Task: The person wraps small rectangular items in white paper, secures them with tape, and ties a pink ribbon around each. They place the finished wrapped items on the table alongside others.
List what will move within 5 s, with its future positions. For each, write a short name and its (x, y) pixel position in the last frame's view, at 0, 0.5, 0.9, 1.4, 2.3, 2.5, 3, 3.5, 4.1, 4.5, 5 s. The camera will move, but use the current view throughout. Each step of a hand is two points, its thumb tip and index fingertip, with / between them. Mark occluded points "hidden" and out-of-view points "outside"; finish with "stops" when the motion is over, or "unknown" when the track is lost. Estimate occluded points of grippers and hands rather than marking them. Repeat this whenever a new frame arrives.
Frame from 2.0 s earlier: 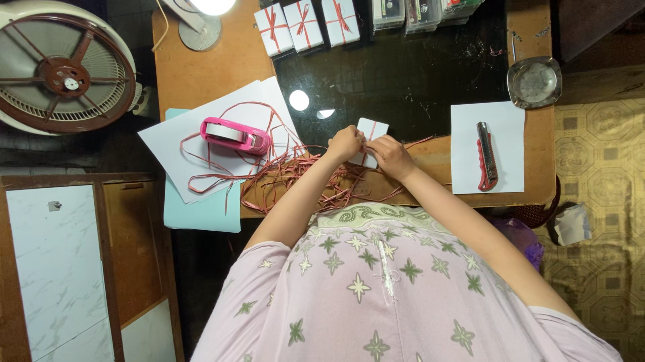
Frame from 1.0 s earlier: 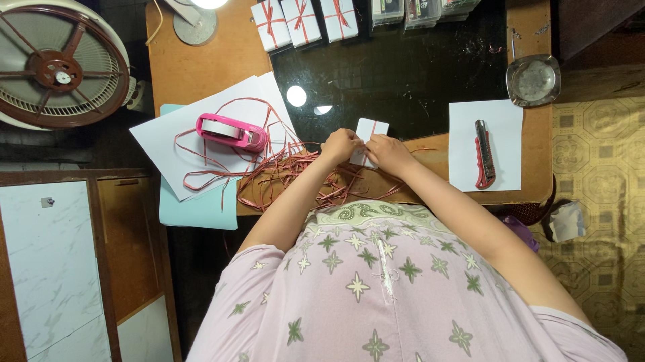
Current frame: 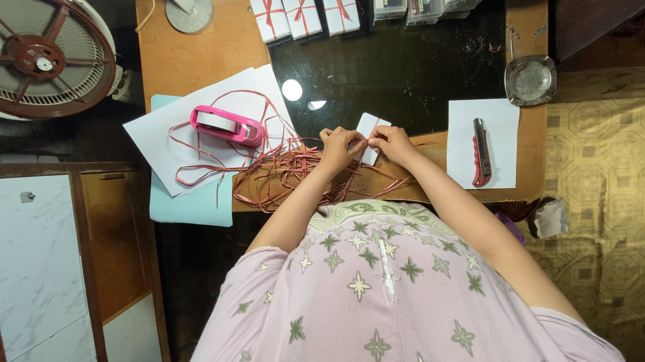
white wrapped package tied with pink ribbon: (371, 138) (368, 138) (367, 138) (371, 138) (369, 139) (368, 139) (372, 115) (374, 125) (372, 113) (345, 126) (287, 81)
left hand: (364, 143)/(361, 141) (358, 143)/(355, 142) (359, 144)/(357, 140) (357, 147)/(353, 147) (359, 158)/(344, 126) (365, 166)/(347, 123) (355, 136)/(340, 91) (343, 99)/(348, 115) (346, 112)/(331, 85) (334, 139)/(317, 81) (290, 129)/(269, 101)
right hand: (370, 142)/(371, 143) (364, 145)/(366, 142) (364, 145)/(365, 142) (373, 146)/(372, 142) (388, 136)/(391, 125) (387, 133)/(390, 128) (403, 120)/(403, 108) (406, 110)/(401, 117) (411, 106)/(399, 101) (387, 135)/(383, 119) (329, 99)/(335, 96)

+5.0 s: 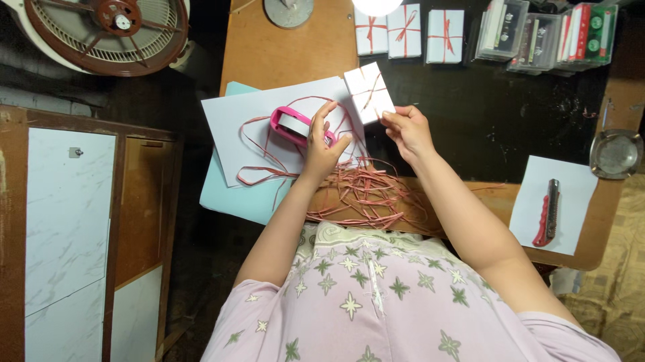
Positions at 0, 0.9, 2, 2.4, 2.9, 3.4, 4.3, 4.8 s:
white wrapped package tied with pink ribbon: (369, 94) (335, 39) stops
red and black utility knife: (547, 213) (547, 213) (509, 181) (522, 192) (522, 197) (541, 230) stops
small white sheet of wrapping paper: (552, 204) (552, 204) (519, 178) (476, 181) (438, 150) (432, 142) (442, 137) (439, 135)
cassette case with white and red insert: (591, 32) (591, 32) (591, 32) (591, 32) (591, 32) (591, 32) (591, 41) (470, 124)
left hand: (348, 137)/(334, 105) (325, 131)/(321, 111) (449, 198)/(459, 181) (443, 182)/(458, 162) (420, 168)/(400, 136) (416, 167)/(395, 137) (425, 166)/(412, 135) (412, 157)/(411, 135)
right hand: (388, 114)/(394, 111) (367, 104)/(369, 93) (481, 186)/(502, 168) (486, 190)/(503, 178) (485, 185)/(504, 167) (501, 76)/(528, 35) (553, 64)/(553, 54) (465, 138)/(475, 131)

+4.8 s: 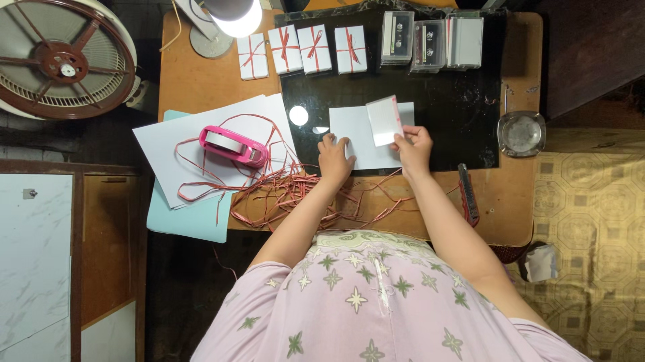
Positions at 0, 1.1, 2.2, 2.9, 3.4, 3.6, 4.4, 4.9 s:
small white sheet of wrapping paper: (371, 136) (348, 164) stops
cassette case with white and red insert: (385, 121) (371, 157) (322, 170) stops
small piece of clear tape: hidden hidden hidden hidden (277, 169) (279, 162) (306, 149) (327, 156)
left hand: (353, 160)/(347, 139) (346, 163)/(334, 137) (272, 167)/(270, 164) (268, 168)/(278, 159) (265, 171)/(277, 163) (264, 171)/(274, 162) (304, 150)/(302, 151) (322, 159)/(320, 157)
right hand: (395, 134)/(403, 127) (368, 166)/(376, 151) (277, 176)/(281, 169) (279, 176)/(281, 178) (277, 174)/(280, 174) (282, 167)/(285, 166) (317, 159)/(310, 148) (332, 156)/(333, 152)

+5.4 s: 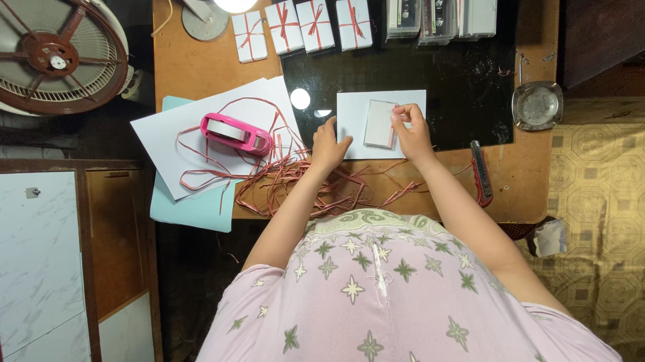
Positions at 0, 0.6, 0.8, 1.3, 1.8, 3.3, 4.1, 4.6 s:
small white sheet of wrapping paper: (381, 125) (382, 128) (383, 130) (384, 129) (395, 131) (388, 122) (386, 127) (381, 128)
cassette case with white and red insert: (381, 124) (383, 128) (382, 131) (381, 128) (389, 130) (377, 125) (372, 126) (365, 125)
small piece of clear tape: (395, 108) (379, 91) (375, 95) (378, 89) (379, 92) (427, 94) (429, 94) (416, 92)
left hand: (352, 138)/(334, 116) (359, 150)/(338, 126) (359, 144)/(335, 128) (348, 136)/(342, 141) (370, 137)/(364, 139) (377, 139)/(373, 124) (377, 141)/(364, 124) (354, 126)/(343, 121)
right hand: (389, 118)/(395, 112) (388, 158)/(381, 97) (390, 161)/(377, 101) (389, 157)/(380, 94) (385, 160)/(381, 96) (401, 126)/(426, 97) (404, 126)/(430, 98) (398, 129)/(417, 97)

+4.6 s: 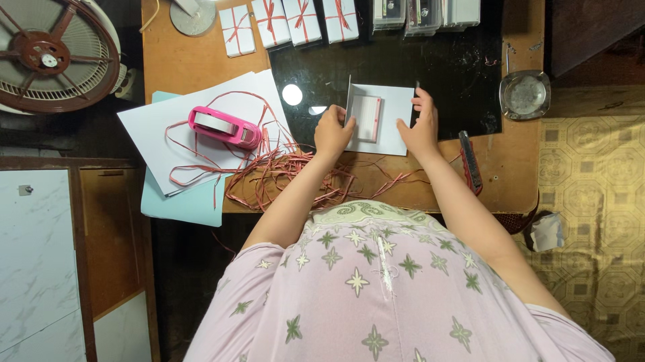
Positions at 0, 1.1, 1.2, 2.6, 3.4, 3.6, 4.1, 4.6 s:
small white sheet of wrapping paper: (380, 120) (386, 119) (386, 119) (387, 120) (389, 118) (386, 117) (379, 122) (368, 136)
cassette case with white and red insert: (366, 119) (377, 120) (377, 120) (377, 122) (379, 119) (377, 119) (372, 120) (366, 133)
small piece of clear tape: (417, 84) (385, 76) (385, 76) hidden hidden hidden hidden hidden
left hand: (354, 119)/(343, 115) (368, 123)/(364, 122) (368, 124)/(366, 122) (360, 134)/(374, 121) (380, 139)/(376, 118) (376, 142)/(375, 114) (365, 139)/(366, 111) (361, 144)/(369, 122)
right hand: (399, 122)/(418, 90) (377, 148)/(386, 82) (376, 148)/(386, 83) (392, 118)/(401, 110) (394, 128)/(416, 107) (391, 128)/(418, 109) (390, 134)/(388, 114) (375, 160)/(377, 160)

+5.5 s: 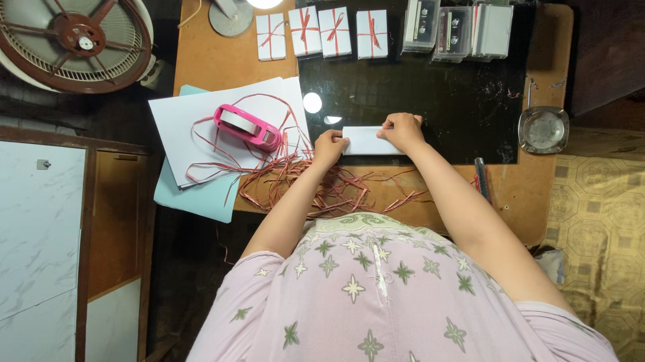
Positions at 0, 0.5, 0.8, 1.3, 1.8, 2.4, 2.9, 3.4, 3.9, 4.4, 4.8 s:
small piece of clear tape: hidden hidden hidden hidden hidden hidden (311, 137) (314, 143) (318, 139) (331, 128) (350, 133)
left hand: (346, 139)/(341, 135) (345, 138)/(342, 141) (345, 137)/(342, 141) (345, 136)/(343, 140) (294, 124)/(294, 117) (302, 133)/(300, 131) (303, 134)/(315, 122) (307, 140)/(316, 136) (306, 139)/(315, 136) (327, 129)/(325, 127) (349, 135)/(344, 135)
right hand: (378, 136)/(386, 133) (380, 135)/(387, 132) (380, 135)/(388, 130) (381, 133)/(387, 128) (341, 136)/(341, 124) (311, 144)/(312, 135) (313, 145)/(316, 148) (316, 149)/(318, 151) (321, 143)/(322, 142) (340, 134)/(335, 128) (361, 143)/(363, 126)

